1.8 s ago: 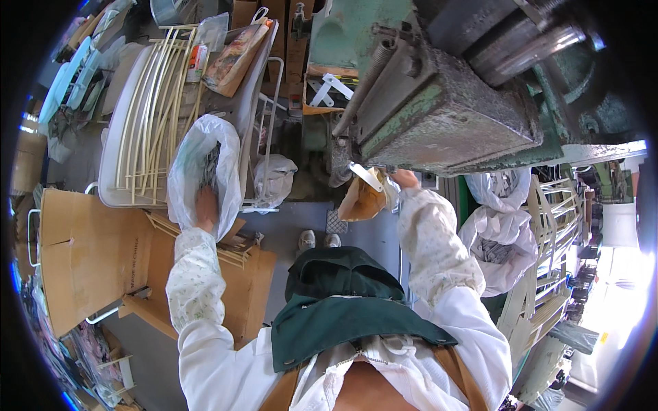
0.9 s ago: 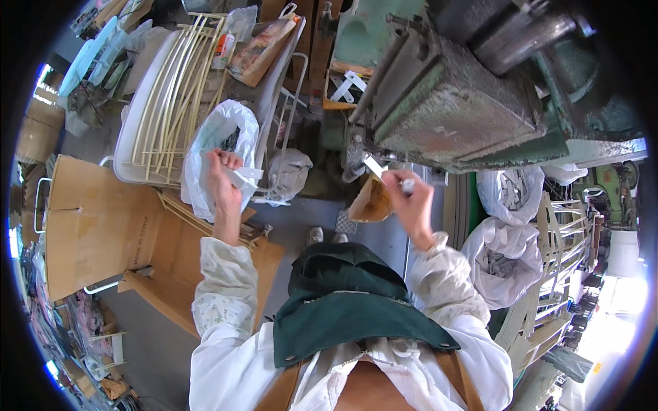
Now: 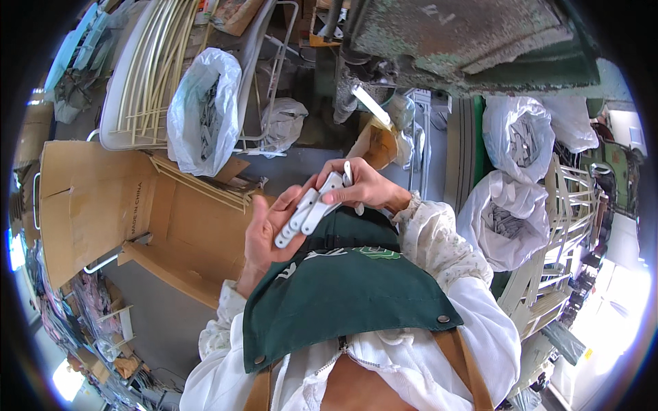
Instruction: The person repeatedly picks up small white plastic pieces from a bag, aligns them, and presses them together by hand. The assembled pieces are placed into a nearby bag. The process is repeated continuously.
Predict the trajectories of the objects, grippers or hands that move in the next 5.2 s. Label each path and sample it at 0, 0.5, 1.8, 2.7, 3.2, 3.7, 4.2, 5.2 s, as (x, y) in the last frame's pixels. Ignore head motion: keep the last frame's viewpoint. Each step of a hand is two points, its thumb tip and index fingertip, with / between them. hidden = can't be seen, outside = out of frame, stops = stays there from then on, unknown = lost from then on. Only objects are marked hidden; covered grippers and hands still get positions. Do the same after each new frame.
bunch of white strips: (298, 218) (336, 210) (290, 128) (309, 97) (295, 111) (311, 136) (306, 119) (296, 109)
white flat strip: hidden hidden (324, 135) (339, 103) hidden hidden hidden hidden
white flat strip: hidden hidden hidden hidden hidden (378, 114) (359, 113) (359, 113)
left hand: (260, 197)/(302, 190) (336, 220)/(344, 221) (315, 134)/(318, 139) (333, 109)/(331, 110) (319, 118)/(320, 126) (319, 139)/(333, 130) (308, 124)/(327, 125) (318, 114)/(318, 123)
right hand: (326, 198)/(322, 189) (344, 213)/(329, 186) (374, 116)/(377, 107) (370, 121)/(369, 131) (461, 123)/(452, 126) (383, 111)/(376, 113) (382, 105)/(368, 117) (364, 91)/(362, 82)

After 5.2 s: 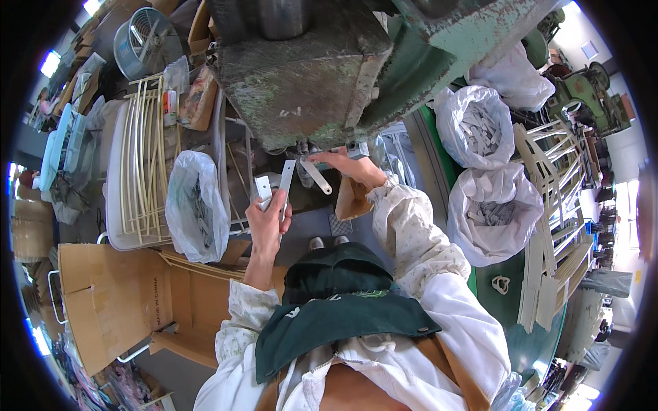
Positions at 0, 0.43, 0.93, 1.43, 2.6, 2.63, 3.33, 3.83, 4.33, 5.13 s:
bunch of white strips: (264, 190) (273, 180) (271, 179) (272, 176) (283, 221) (283, 219) (282, 189) (287, 185) (278, 196) (269, 177)
white flat strip: (286, 182) (294, 173) (296, 173) (295, 173) hidden hidden hidden hidden hidden hidden
white flat strip: hidden hidden hidden hidden hidden hidden hidden hidden (286, 192) (289, 175)
left hand: (282, 190)/(286, 196) (292, 182)/(292, 186) (292, 181)/(291, 184) (291, 181)/(291, 184) (289, 230)/(296, 220) (289, 228)/(295, 217) (289, 192)/(293, 181) (291, 184)/(297, 177) (279, 194)/(289, 189) (289, 181)/(293, 179)
right hand: (316, 156)/(313, 147) (312, 167)/(321, 156) (321, 184)/(322, 191) (321, 184)/(323, 192) (317, 160)/(318, 160) (320, 158)/(320, 159) (313, 163)/(314, 163) (326, 137)/(328, 134) (315, 142)/(314, 139) (314, 159)/(317, 142)

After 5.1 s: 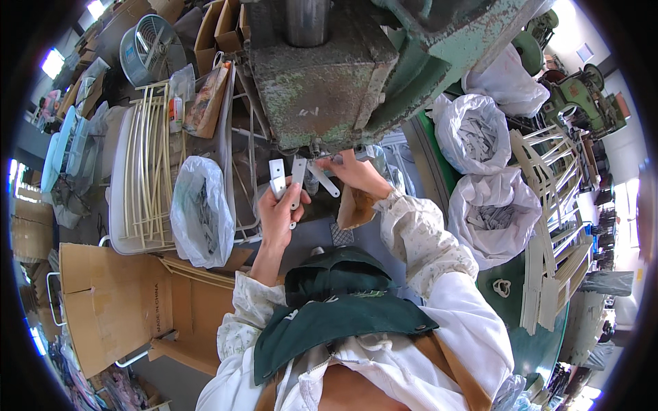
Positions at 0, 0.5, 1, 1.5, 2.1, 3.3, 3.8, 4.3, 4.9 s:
bunch of white strips: (278, 180) (279, 178) (279, 179) (285, 199) (279, 198) (281, 193) (287, 174) (295, 168) (283, 185)
white flat strip: hidden hidden hidden hidden (306, 183) (315, 184) (315, 184) (320, 184) (322, 182)
white flat strip: hidden hidden hidden hidden hidden (293, 185) (303, 172) (308, 169) (300, 177)
left hand: (297, 184)/(301, 182) (298, 184)/(303, 187) (299, 183)/(302, 187) (305, 199)/(310, 201) (307, 197)/(308, 200) (292, 186)/(299, 192) (303, 171)/(306, 162) (307, 168)/(313, 165) (294, 182)/(295, 196)
right hand: (321, 164)/(323, 148) (327, 186)/(327, 190) (330, 184)/(331, 192) (436, 151)/(433, 134) (345, 161)/(340, 157) (318, 162)/(321, 149) (323, 161)/(325, 157) (323, 186)/(321, 193) (328, 191)/(327, 196)

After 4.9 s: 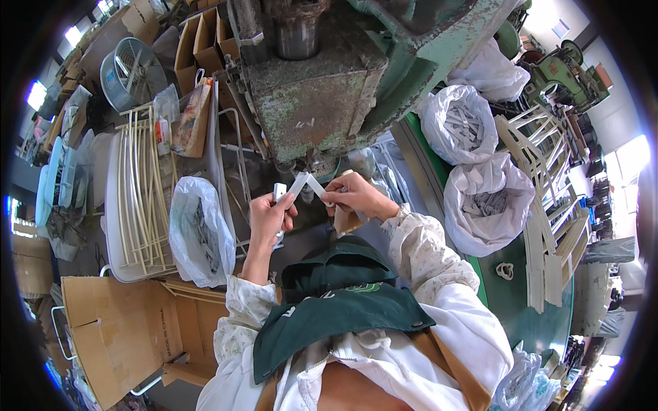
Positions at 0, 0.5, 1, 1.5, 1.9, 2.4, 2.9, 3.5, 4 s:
bunch of white strips: (280, 196) (266, 206) (318, 209) (288, 210) (286, 210) (297, 207) (288, 199) (303, 178) (302, 176)
white flat strip: hidden hidden hidden (325, 169) (318, 189) stops
left hand: (290, 192)/(293, 206) (280, 202)/(283, 206) (336, 210)/(332, 217) (301, 202)/(307, 200) (297, 202)/(301, 200) (290, 206)/(304, 195) (283, 200)/(294, 199) (301, 174)/(304, 166) (301, 178)/(303, 170)
right hand: (325, 197)/(325, 203) (444, 126)/(437, 126) (334, 182)/(331, 181) (324, 165)/(325, 170) (325, 168)/(321, 177) (315, 153)/(315, 147) (309, 172)/(310, 153) (324, 190)/(327, 199) (324, 189)/(328, 199)

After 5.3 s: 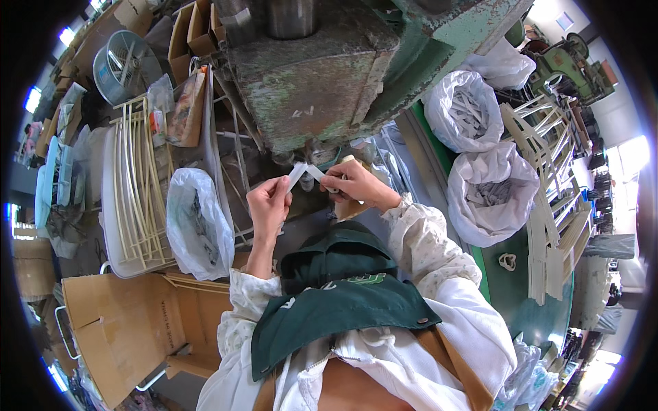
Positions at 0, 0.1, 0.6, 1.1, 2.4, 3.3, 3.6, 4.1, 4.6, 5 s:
bunch of white strips: hidden hidden hidden hidden hidden (201, 227) (189, 231) (200, 215) (280, 225) (298, 213)
left hand: (287, 178)/(292, 182) (288, 175)/(295, 178) (321, 213)/(329, 208) (281, 207)/(285, 202) (227, 237)/(212, 240) (187, 225)/(189, 222) (177, 230)/(185, 222) (206, 218)/(208, 212) (272, 207)/(278, 196) (300, 198)/(302, 197)
right hand: (323, 180)/(325, 192) (324, 178)/(327, 190) (496, 109)/(493, 112) (324, 166)/(320, 158) (329, 145)/(330, 139) (333, 145)/(334, 140) (325, 141)/(325, 136) (323, 135)/(323, 130) (315, 137)/(314, 132) (313, 159)/(313, 161)

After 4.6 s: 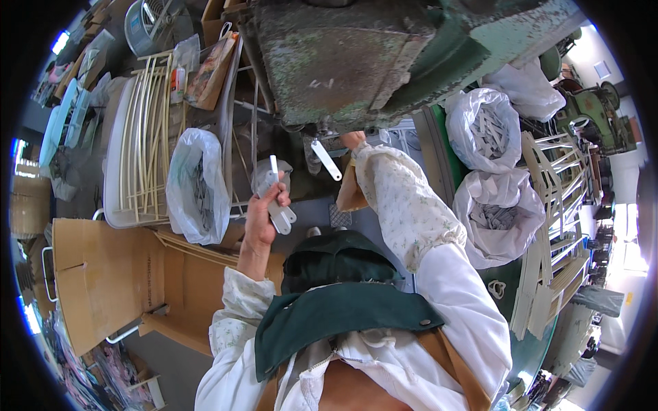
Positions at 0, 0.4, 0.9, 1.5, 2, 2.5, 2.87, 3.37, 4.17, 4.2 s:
bunch of white strips: (278, 203) (297, 195) (304, 197) (303, 234) (284, 166) (281, 169) (279, 172) (302, 240) (334, 245) (333, 241)
white flat strip: hidden hidden hidden (324, 202) (309, 155) (307, 154) (303, 158) hidden hidden hidden
left hand: (273, 184)/(282, 175) (303, 181)/(305, 180) (308, 181)/(312, 182) (314, 220)/(321, 218) (304, 163)/(304, 167) (301, 163)/(301, 169) (300, 164)/(300, 170) (304, 230)/(317, 224) (339, 233)/(352, 237) (338, 229)/(353, 234)
right hand: (331, 124)/(331, 119) (323, 144)/(323, 146) (327, 142)/(329, 138) (337, 191)/(326, 185) (324, 168)/(325, 177) (327, 169)/(327, 179) (327, 169)/(328, 180) (469, 130)/(461, 133) (358, 232)/(358, 221) (362, 229)/(363, 218)

